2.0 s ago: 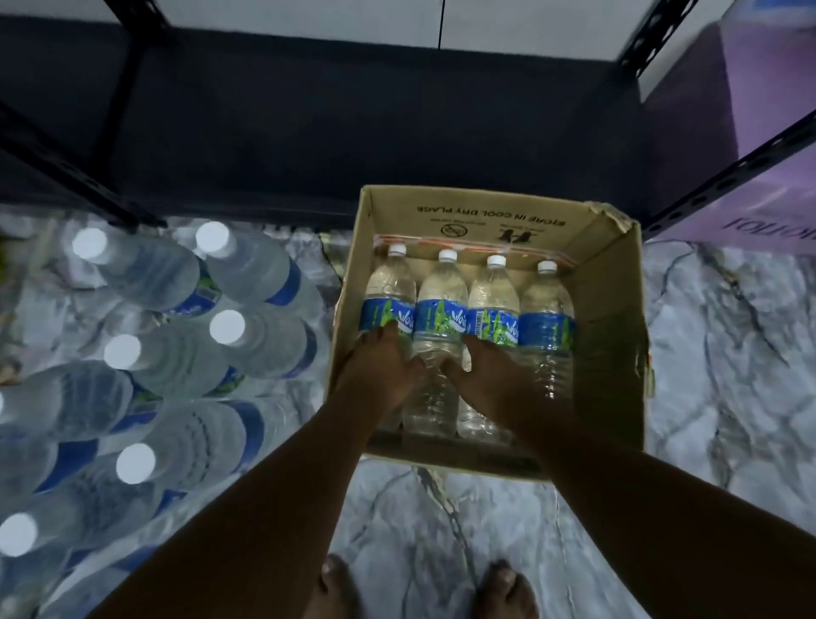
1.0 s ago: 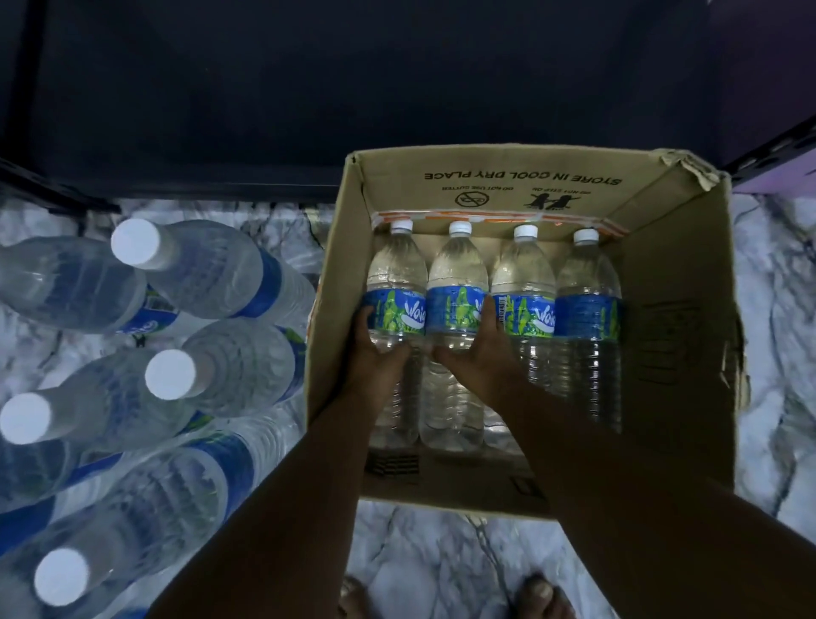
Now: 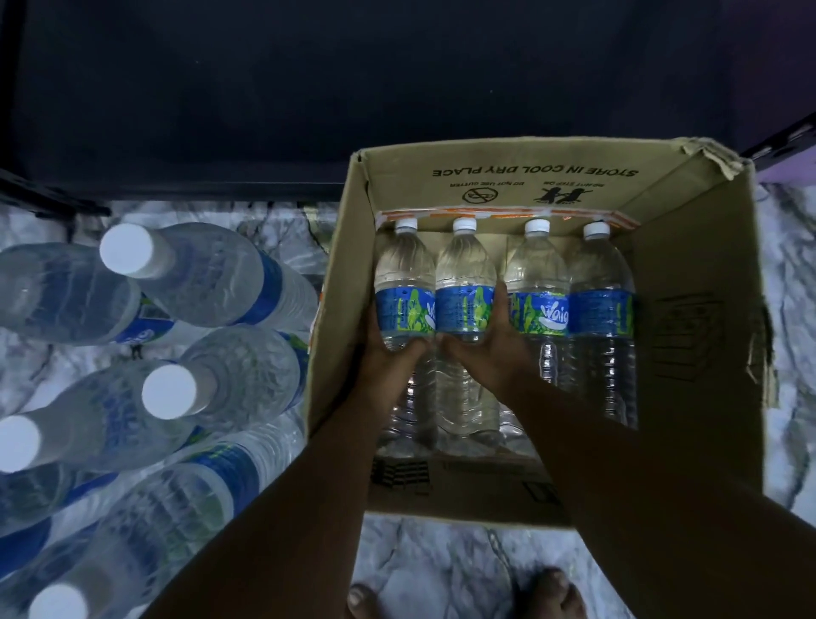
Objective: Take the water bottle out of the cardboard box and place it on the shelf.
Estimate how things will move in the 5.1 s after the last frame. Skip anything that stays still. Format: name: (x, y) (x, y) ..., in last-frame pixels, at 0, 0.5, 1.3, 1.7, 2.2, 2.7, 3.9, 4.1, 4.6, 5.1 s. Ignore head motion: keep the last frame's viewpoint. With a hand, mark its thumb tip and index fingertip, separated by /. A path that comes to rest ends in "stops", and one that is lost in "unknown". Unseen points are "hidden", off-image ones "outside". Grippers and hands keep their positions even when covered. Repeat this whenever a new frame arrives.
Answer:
clear water bottle with blue label: (405, 336) (406, 335) (416, 329) (431, 332) (402, 383) hidden hidden hidden hidden hidden
clear water bottle with blue label: (465, 336) (465, 334) (493, 340) (531, 349) (566, 397) hidden hidden hidden hidden hidden
left hand: (429, 340)/(389, 298) (441, 345)/(387, 293) (451, 333)/(389, 270) (483, 333)/(414, 255) (474, 397)/(367, 249) unknown
right hand: (437, 335)/(503, 276) (438, 337)/(502, 275) (470, 327)/(513, 267) (498, 329)/(560, 240) (518, 375)/(620, 223) unknown

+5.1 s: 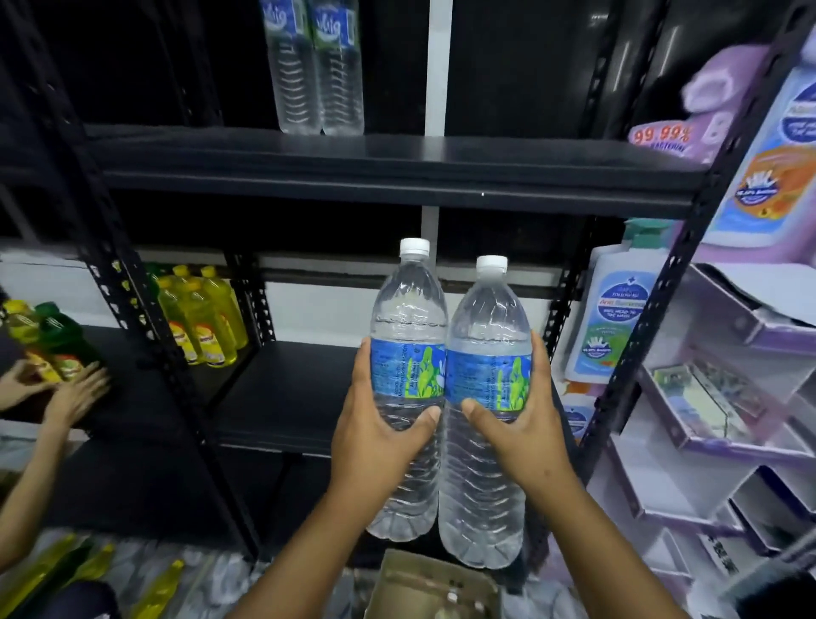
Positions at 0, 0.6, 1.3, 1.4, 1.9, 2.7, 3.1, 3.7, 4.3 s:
clear water bottle with blue label: (408, 397) (394, 305) (258, 88) (243, 61) outside (218, 1) (231, 19) stops
clear water bottle with blue label: (487, 413) (488, 327) (366, 117) (353, 95) outside (302, 20) (308, 22) (296, 15) (297, 14)
left hand: (443, 413)/(366, 333) (438, 322)/(333, 221) (307, 107)/outside (293, 78)/outside outside (244, 10)/outside (257, 30)/outside (262, 62)/outside (259, 100)/(192, 17)
right hand: (461, 402)/(529, 331) (463, 311)/(540, 223) (336, 90)/outside (323, 63)/outside outside outside (282, 6)/outside (270, 34)/outside (278, 94)/(337, 3)

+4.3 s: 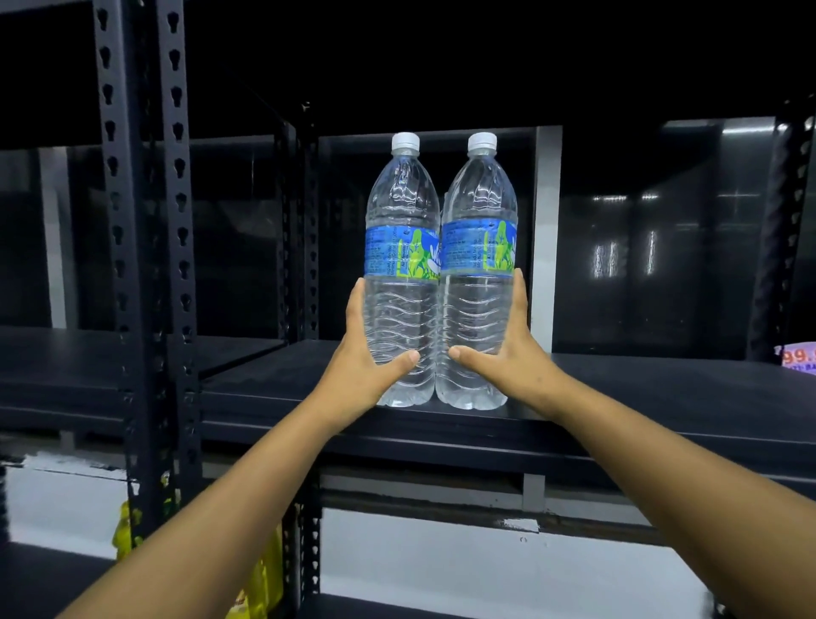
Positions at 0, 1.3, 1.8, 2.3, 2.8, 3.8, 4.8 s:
clear water bottle with blue label: (477, 274) (455, 278) (448, 277) stops
left hand: (418, 353)/(360, 275) (413, 349)/(366, 273) (405, 344)/(365, 275) (400, 341)/(363, 277) (398, 339)/(363, 276) (404, 310)/(358, 252) (405, 310)/(372, 252)
right hand: (446, 349)/(519, 263) (430, 338)/(490, 270) (424, 335)/(484, 269) (420, 333)/(478, 269) (417, 329)/(474, 269) (428, 294)/(468, 247) (436, 301)/(472, 253)

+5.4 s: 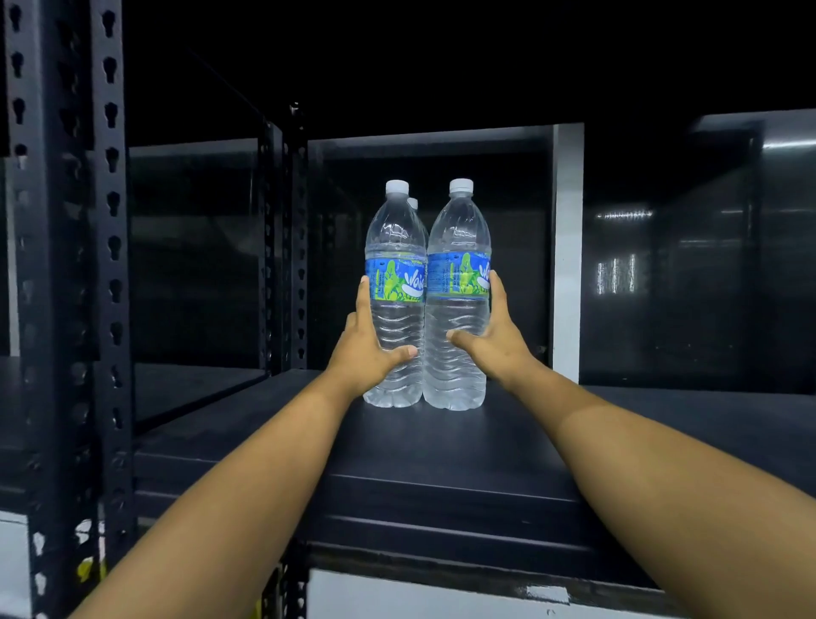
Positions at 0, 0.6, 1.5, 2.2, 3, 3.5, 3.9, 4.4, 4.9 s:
left hand: (417, 351)/(361, 276) (415, 348)/(361, 278) (416, 347)/(365, 279) (421, 350)/(364, 279) (416, 354)/(373, 284) (416, 352)/(370, 282) (422, 355)/(365, 283) (421, 360)/(368, 289) (425, 370)/(368, 289)
right hand: (451, 335)/(489, 268) (450, 330)/(488, 269) (438, 335)/(489, 267) (445, 336)/(491, 266) (439, 336)/(495, 265) (439, 340)/(492, 263) (447, 343)/(491, 265) (439, 350)/(491, 270) (445, 364)/(497, 277)

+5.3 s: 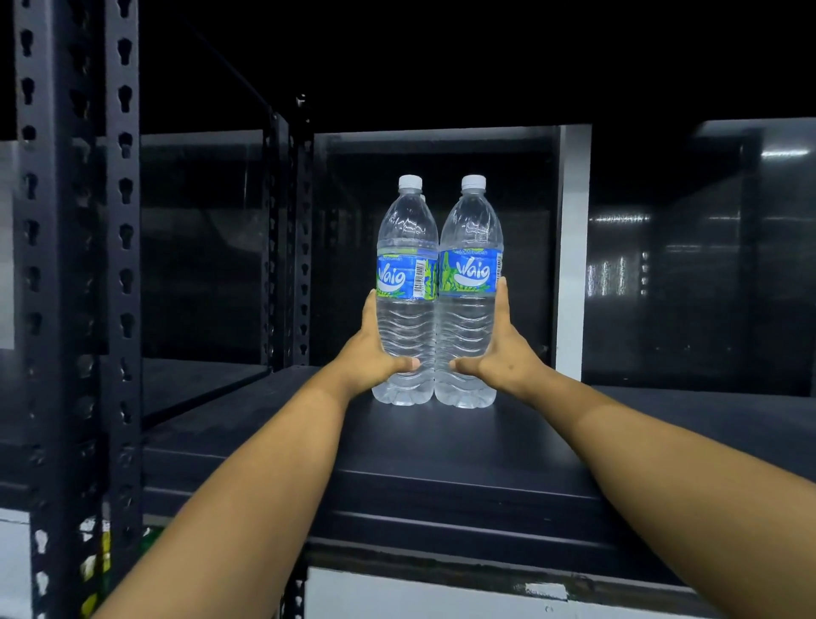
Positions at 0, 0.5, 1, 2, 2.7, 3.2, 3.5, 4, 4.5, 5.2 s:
clear water bottle with blue label: (407, 294) (407, 294) (407, 294) (425, 294) (425, 294) (425, 294) (425, 294) hidden hidden hidden
clear water bottle with blue label: (469, 294) (469, 294) (471, 294) (491, 294) (491, 294) (491, 294) (491, 294) hidden hidden hidden
left hand: (423, 366)/(382, 286) (424, 367)/(384, 288) (419, 369)/(369, 289) (507, 416)/(473, 381) outside/(718, 539) outside outside outside unknown
right hand: (449, 363)/(504, 275) (448, 365)/(501, 275) (445, 361)/(492, 271) (572, 429)/(573, 396) outside outside outside unknown

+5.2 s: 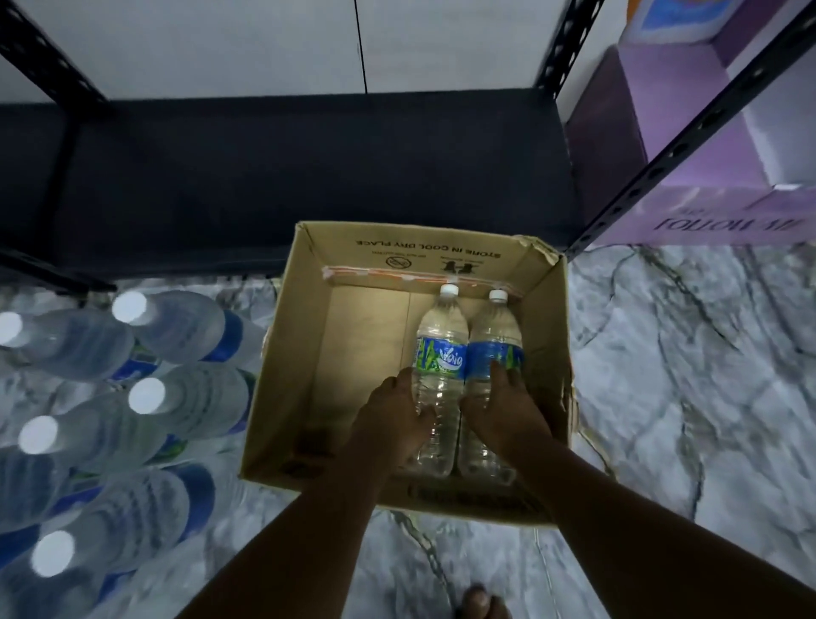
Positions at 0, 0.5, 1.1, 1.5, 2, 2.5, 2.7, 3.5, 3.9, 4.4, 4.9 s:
clear water bottle with blue label: (439, 379) (440, 377) (435, 375) (428, 373) (412, 370) (401, 371) (401, 376) (399, 387) (394, 405) (396, 411) (386, 422)
clear water bottle with blue label: (492, 382) (491, 382) (485, 380) (484, 379) (482, 379) (470, 377) (466, 381) (463, 387) (464, 401) (459, 407) (455, 415)
left hand: (434, 406)/(416, 370) (450, 393)/(416, 353) (443, 360)/(419, 346) (440, 353)/(420, 348) (413, 347)/(382, 325) (422, 354)/(382, 325) (417, 357)/(390, 331) (417, 362)/(388, 334) (413, 375)/(378, 343) (417, 380)/(391, 361) (411, 388)/(388, 373)
right hand: (458, 394)/(492, 357) (469, 384)/(506, 344) (462, 362)/(513, 333) (460, 363)/(509, 331) (455, 360)/(509, 326) (453, 363)/(489, 324) (449, 365)/(485, 326) (447, 365)/(470, 323) (445, 376)/(469, 330) (440, 378)/(461, 342) (439, 384)/(458, 349)

